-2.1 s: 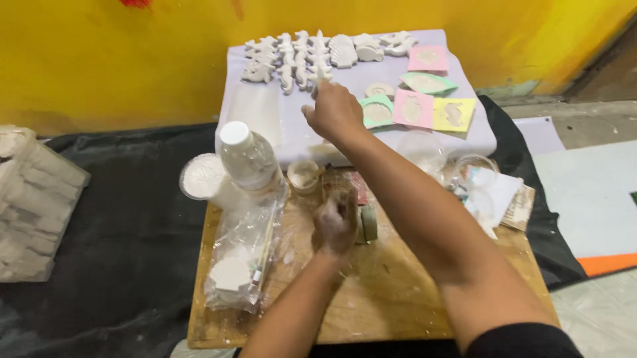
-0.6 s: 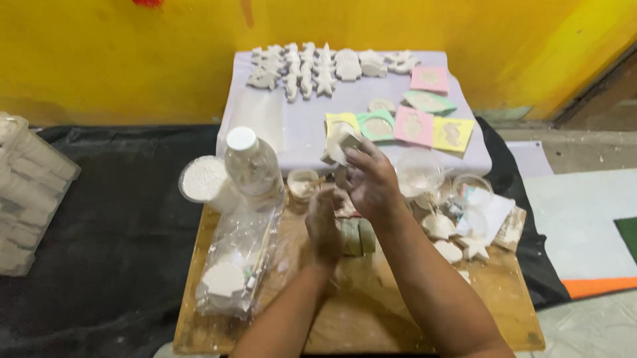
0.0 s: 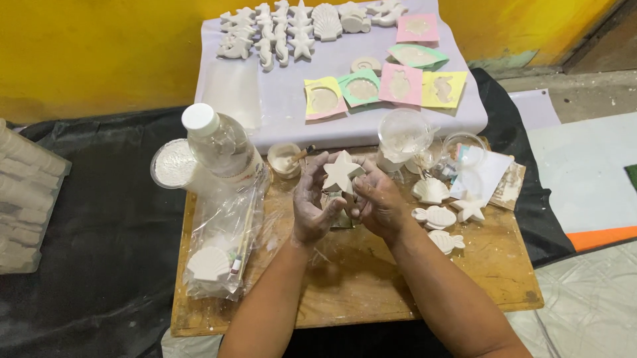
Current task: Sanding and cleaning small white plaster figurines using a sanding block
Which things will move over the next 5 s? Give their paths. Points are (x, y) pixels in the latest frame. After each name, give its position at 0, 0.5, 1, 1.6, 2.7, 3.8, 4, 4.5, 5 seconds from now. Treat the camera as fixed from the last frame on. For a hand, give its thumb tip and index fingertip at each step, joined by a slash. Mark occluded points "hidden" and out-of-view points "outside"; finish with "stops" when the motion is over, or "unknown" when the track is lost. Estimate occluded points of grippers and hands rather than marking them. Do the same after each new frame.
white plaster starfish figurine: (342, 172) (327, 170) (302, 171) (314, 173) (307, 183) (331, 189) stops
folded dark green sandpaper: (340, 215) (340, 215) (336, 205) (338, 197) (362, 173) (355, 176) (361, 172) stops
left hand: (346, 205)/(326, 155) (310, 179)/(321, 159) (272, 163)/(306, 155) (293, 165)/(316, 154) (286, 161)/(321, 174) (321, 167)/(337, 186) (321, 164)/(337, 184) (323, 167)/(336, 188) (327, 169)/(341, 189)
right hand: (353, 179)/(347, 162) (350, 174)/(359, 168) (330, 218)/(351, 191) (335, 217)/(347, 197) (358, 172)/(365, 168) (346, 177)/(354, 177) (351, 173)/(357, 175) (351, 172)/(354, 174) (346, 172)/(354, 180)

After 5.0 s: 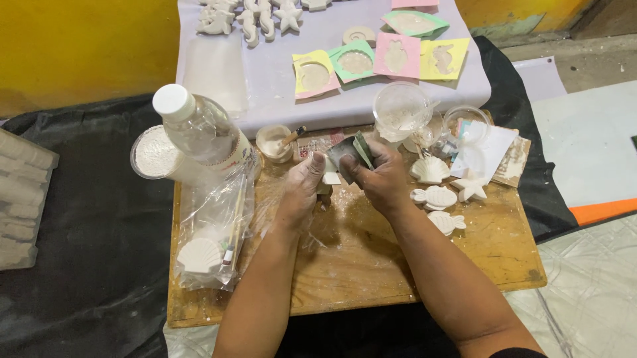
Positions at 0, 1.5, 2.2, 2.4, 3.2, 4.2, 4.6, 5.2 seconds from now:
right hand: (337, 154)/(346, 163) (341, 162)/(350, 154) (338, 170)/(347, 162) (341, 157)/(350, 152) (341, 155)/(350, 154) (337, 163)/(347, 160) (335, 158)/(346, 159) (332, 160)/(343, 162)

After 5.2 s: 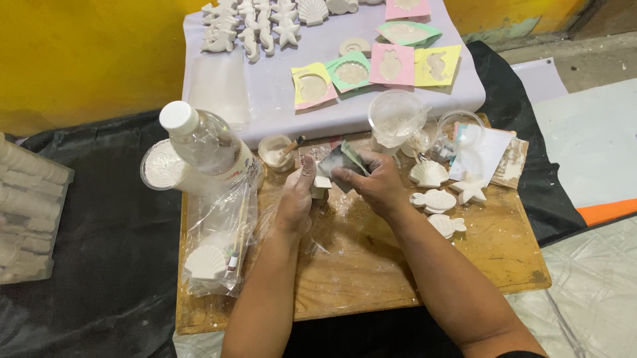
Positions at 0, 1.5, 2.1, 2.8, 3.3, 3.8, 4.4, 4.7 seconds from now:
folded dark green sandpaper: (343, 163) (356, 156) (350, 160) (353, 157) (354, 157) (347, 163) (350, 158) (352, 157)
right hand: (328, 167)/(338, 169) (341, 160)/(350, 162) (337, 166)/(345, 167) (340, 161)/(351, 164) (342, 159)/(348, 163) (334, 170)/(344, 176) (337, 167)/(345, 167) (339, 163)/(347, 167)

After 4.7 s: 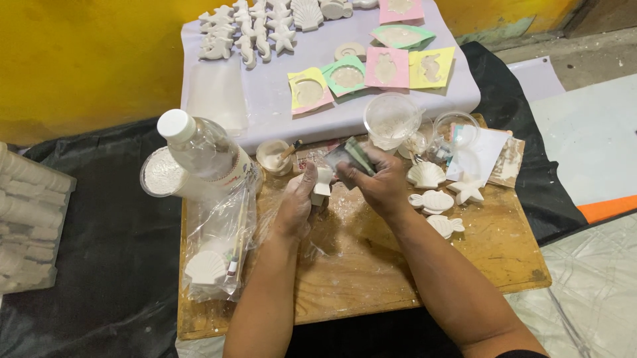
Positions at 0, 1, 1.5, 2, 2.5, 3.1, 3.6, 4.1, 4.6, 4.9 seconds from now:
folded dark green sandpaper: (349, 159) (345, 164) (348, 168) (349, 174) (351, 172) (350, 175) (353, 177) (351, 179) stops
right hand: (336, 165)/(345, 169) (335, 173)/(343, 171) (326, 178)/(334, 169) (335, 180)/(342, 175) (334, 178)/(341, 173) (341, 179)/(346, 176) (343, 180)/(350, 178) stops

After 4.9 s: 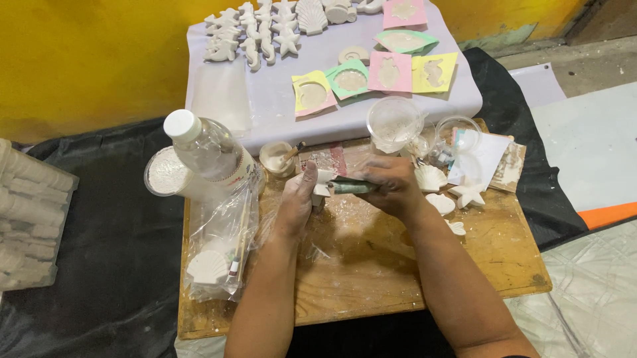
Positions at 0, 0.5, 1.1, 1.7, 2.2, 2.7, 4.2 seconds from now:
folded dark green sandpaper: (352, 185) (356, 174) (343, 177) (343, 180) (347, 178) (354, 174) (350, 172)

